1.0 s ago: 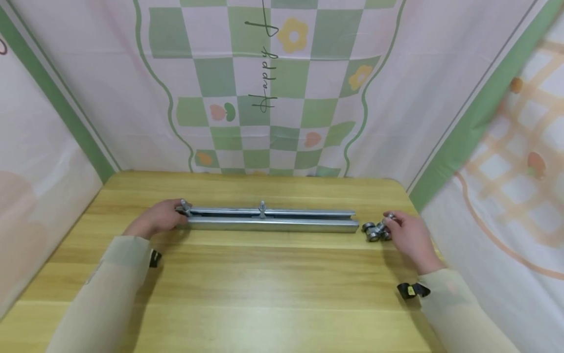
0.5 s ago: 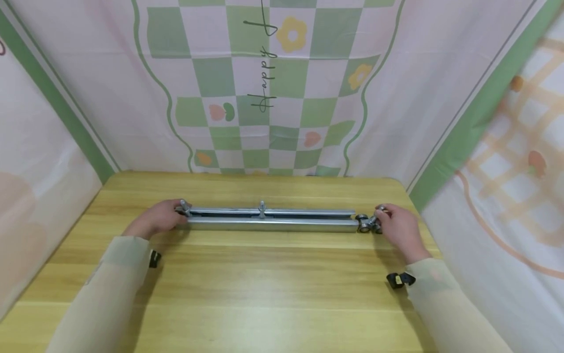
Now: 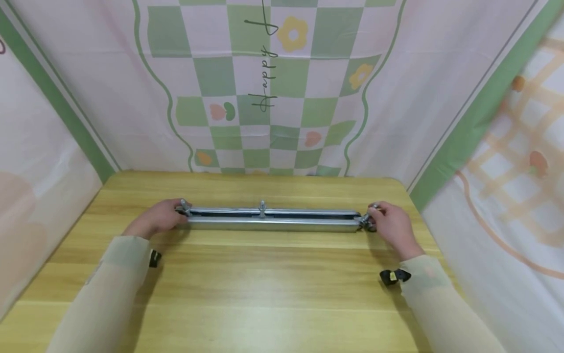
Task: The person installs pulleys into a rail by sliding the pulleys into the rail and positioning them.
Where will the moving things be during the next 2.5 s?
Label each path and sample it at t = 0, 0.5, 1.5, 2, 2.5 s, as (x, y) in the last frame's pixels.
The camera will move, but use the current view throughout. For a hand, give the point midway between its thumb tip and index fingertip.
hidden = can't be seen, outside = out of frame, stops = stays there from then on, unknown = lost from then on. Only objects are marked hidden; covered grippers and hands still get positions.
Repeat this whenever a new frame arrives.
metal four-wheel pulley with bolt: (366, 222) (359, 220) (343, 216) stops
right hand: (381, 208) (372, 201) (359, 203) stops

